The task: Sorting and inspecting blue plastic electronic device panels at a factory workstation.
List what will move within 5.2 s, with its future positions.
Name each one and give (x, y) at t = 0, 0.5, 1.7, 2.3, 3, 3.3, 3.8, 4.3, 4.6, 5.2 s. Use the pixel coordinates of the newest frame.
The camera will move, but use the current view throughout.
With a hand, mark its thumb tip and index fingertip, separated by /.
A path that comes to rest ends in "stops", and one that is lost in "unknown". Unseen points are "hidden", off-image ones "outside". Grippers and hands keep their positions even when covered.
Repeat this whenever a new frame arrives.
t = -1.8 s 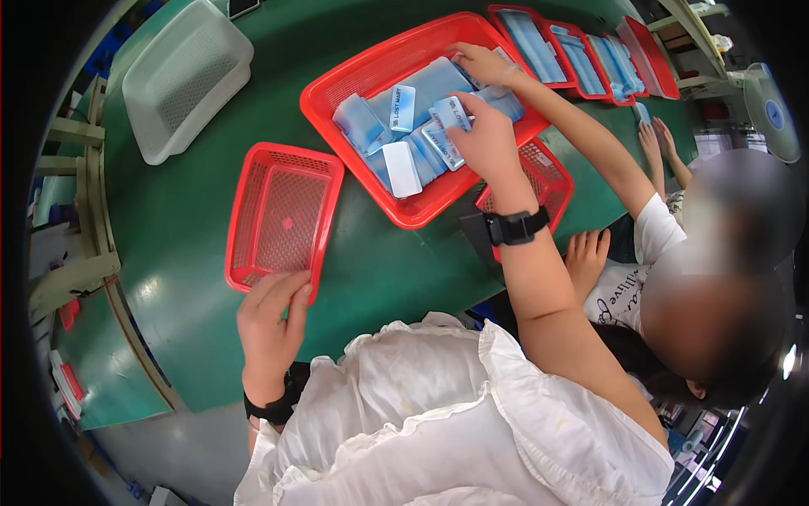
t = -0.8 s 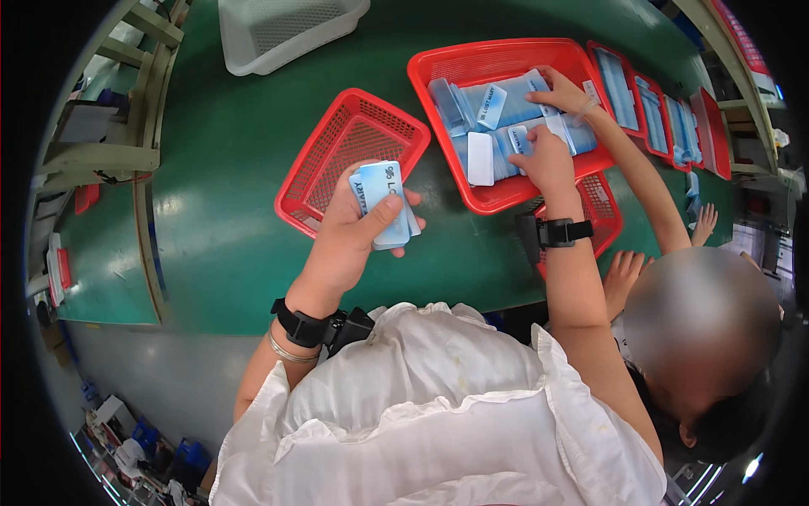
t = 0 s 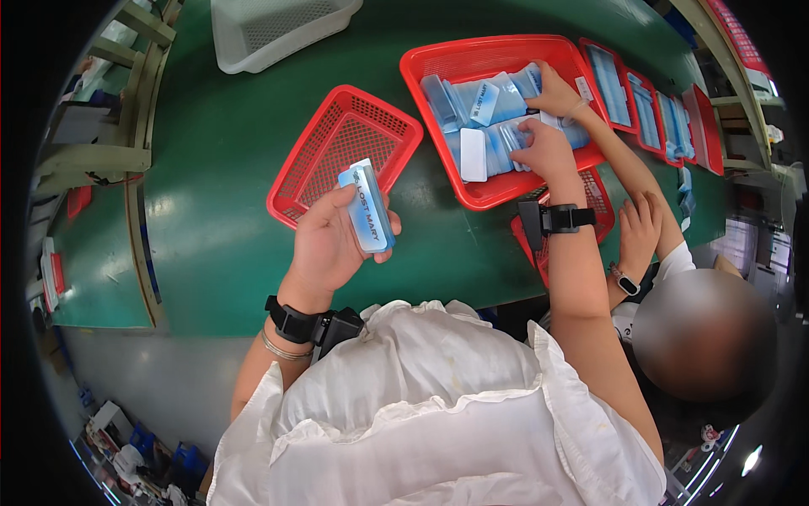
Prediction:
stack of blue plastic panels: (367, 209) (353, 212) (347, 221) (356, 189) (358, 257) (351, 252) (375, 222) (388, 241) (382, 256) (322, 248)
small bunch of white-backed blue panels: (516, 139) (461, 153) (450, 203) (406, 216) (418, 266) (426, 260) (451, 224) (399, 229) (418, 219) (428, 234)
left hand: (344, 186)/(379, 170) (342, 190)/(379, 170) (354, 214)/(363, 186) (372, 185)/(356, 160) (355, 241)/(396, 263) (355, 234)/(400, 257) (397, 250)/(392, 208) (413, 258)/(400, 207) (387, 231)/(403, 203) (330, 211)/(350, 235)
right hand: (515, 154)/(524, 133) (473, 160)/(457, 139) (455, 208)/(441, 191) (410, 220)/(393, 211) (435, 251)/(421, 246) (442, 249)/(418, 244) (459, 225)/(442, 213) (414, 230)/(403, 215) (422, 219)/(410, 215) (434, 232)/(412, 209)

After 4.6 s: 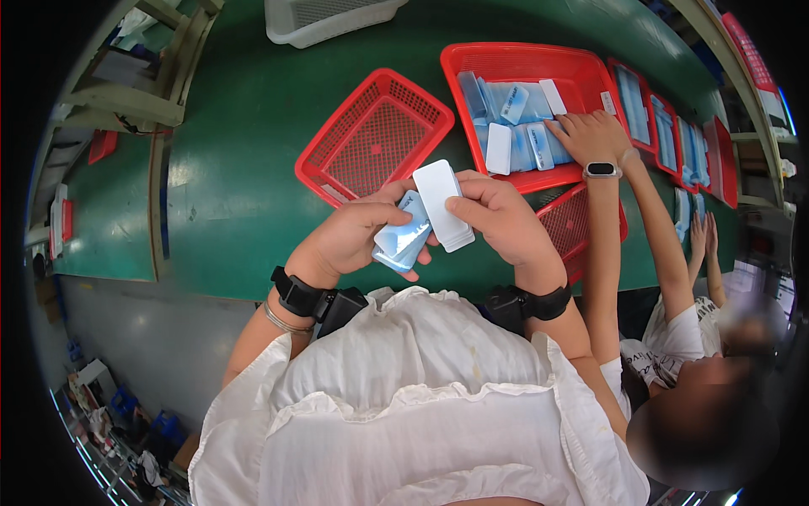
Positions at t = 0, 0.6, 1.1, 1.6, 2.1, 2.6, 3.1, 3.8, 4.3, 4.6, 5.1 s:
stack of blue plastic panels: (402, 235) (341, 219) (300, 201) (319, 183) (340, 214) (350, 210) (350, 220) (281, 212) (304, 218) (324, 213) (322, 212)
small bunch of white-backed blue panels: (444, 204) (453, 214) (407, 208) (323, 226) (369, 220) hidden hidden hidden hidden hidden hidden
left hand: (411, 208)/(430, 187) (355, 183)/(373, 209) (301, 157)/(333, 192) (323, 157)/(341, 162) (346, 198)/(375, 189) (350, 183)/(374, 185) (374, 189)/(391, 181) (277, 183)/(307, 186) (297, 190)/(324, 191) (318, 185)/(345, 187) (337, 189)/(359, 186)
right hand: (448, 203)/(436, 199) (460, 212)/(440, 188) (401, 219)/(389, 196) (342, 237)/(332, 216) (375, 217)/(378, 200) (365, 214)/(390, 196) (336, 239)/(349, 166) (575, 141)/(584, 134) (564, 143)/(574, 137) (561, 143)/(570, 133) (556, 151)/(558, 146)

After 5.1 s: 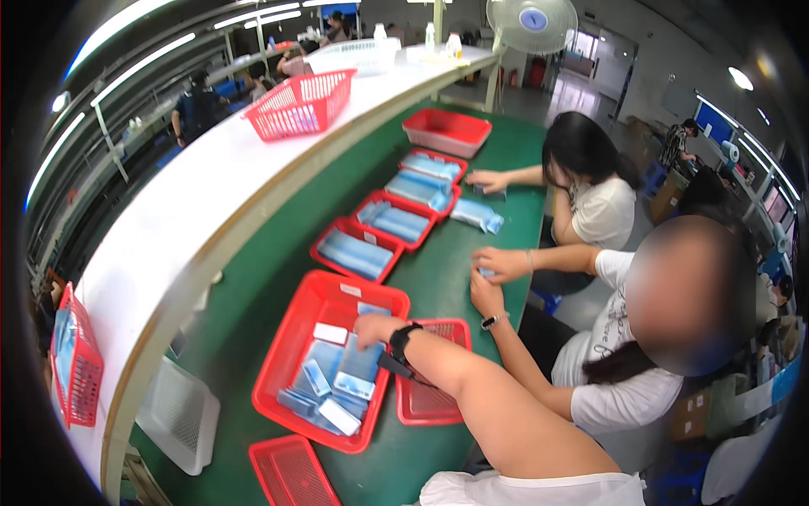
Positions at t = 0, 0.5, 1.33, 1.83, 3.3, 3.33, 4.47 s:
handful of blue plastic panels: (370, 323) (365, 306) (362, 315) (358, 327) outside outside hidden
right hand: (364, 349)/(364, 340) (370, 339)/(347, 316) (356, 339)/(355, 320) (352, 329)/(351, 311) outside outside outside

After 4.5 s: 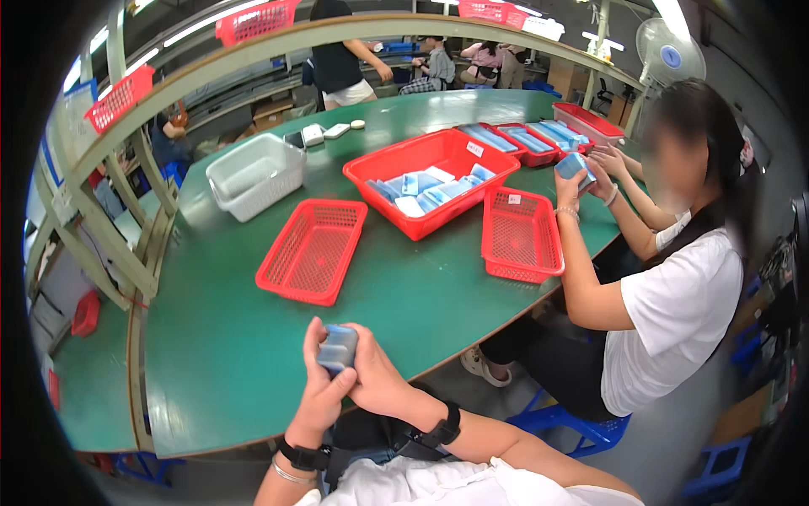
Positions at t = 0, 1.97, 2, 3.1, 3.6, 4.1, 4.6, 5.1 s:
stack of blue plastic panels: (336, 349) (273, 383) (279, 376) (276, 375) (279, 367) (279, 373) (287, 380) (298, 405)
left hand: (352, 372)/(316, 322) (293, 371)/(262, 352) (295, 370)/(263, 351) (297, 371)/(267, 350) (296, 367)/(269, 346) (301, 372)/(273, 350) (281, 376)/(278, 346) (290, 380)/(310, 372)
right hand: (339, 375)/(345, 324) outside outside (448, 489)/outside unknown

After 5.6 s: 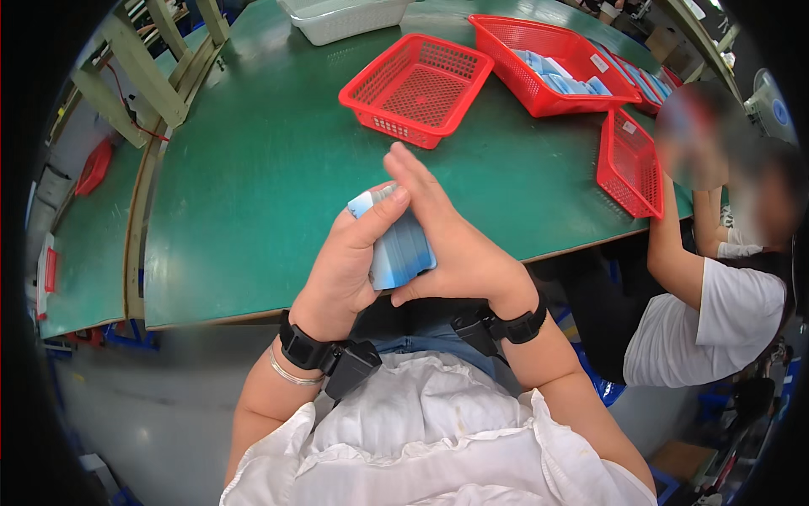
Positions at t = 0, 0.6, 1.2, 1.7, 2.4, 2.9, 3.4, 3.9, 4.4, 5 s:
stack of blue plastic panels: (396, 240) (399, 194) (359, 178) (343, 177) (337, 174) (308, 169) (347, 180) (336, 178) (348, 169) (369, 183)
single blue Lost Mary panel: hidden hidden hidden (377, 180) (381, 176) (396, 213) stops
left hand: (391, 186)/(411, 184) (386, 188)/(382, 157) (365, 176)/(336, 160) (341, 164)/(327, 159) (325, 164)/(316, 157) (293, 160)/(275, 160) (340, 167)/(328, 157) (331, 166)/(312, 162) (351, 174)/(323, 151) (381, 217)/(344, 144)
right hand: (394, 302)/(392, 164) (403, 247)/(404, 154) (392, 182)/(394, 151) (406, 161)/(401, 153) (411, 159)/(411, 156) (423, 194)/(424, 172) (408, 165)/(410, 154) (424, 133)/(410, 147) (409, 162)/(409, 143) (404, 215)/(378, 143)

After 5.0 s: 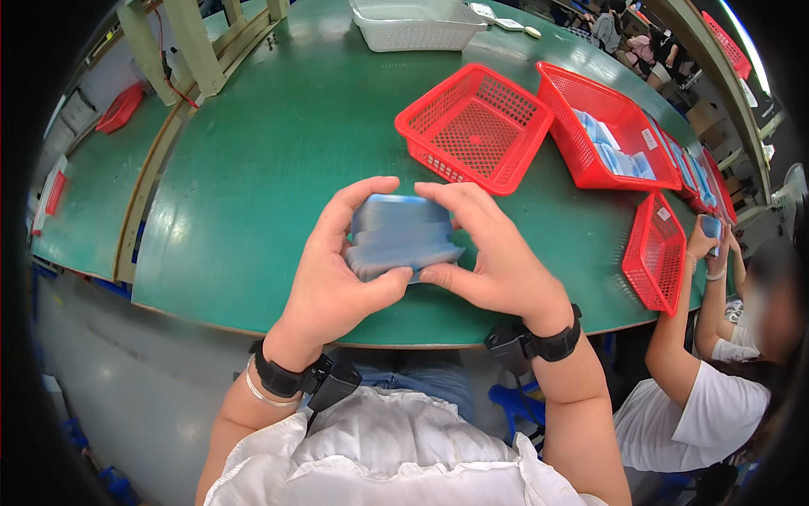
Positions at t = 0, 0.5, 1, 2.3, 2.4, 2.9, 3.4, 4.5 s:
stack of blue plastic panels: (402, 235) (344, 344) (367, 361) (345, 241) (343, 239) (369, 241) (359, 240) (373, 228)
single blue Lost Mary panel: hidden hidden hidden (446, 189) (439, 199) (422, 209) (427, 208) hidden
left hand: (406, 277)/(384, 182) (359, 388)/(351, 268) (345, 353)/(390, 313) (307, 213)/(378, 195) (306, 208)/(381, 191) (335, 209)/(390, 201) (336, 210)/(386, 200) (365, 212)/(385, 189)
right hand: (430, 277)/(422, 193) (362, 387)/(383, 322) (407, 361)/(403, 349) (469, 188)/(460, 190) (465, 202)/(459, 200) (439, 221)/(439, 212) (449, 209)/(442, 186) (416, 222)/(426, 221)

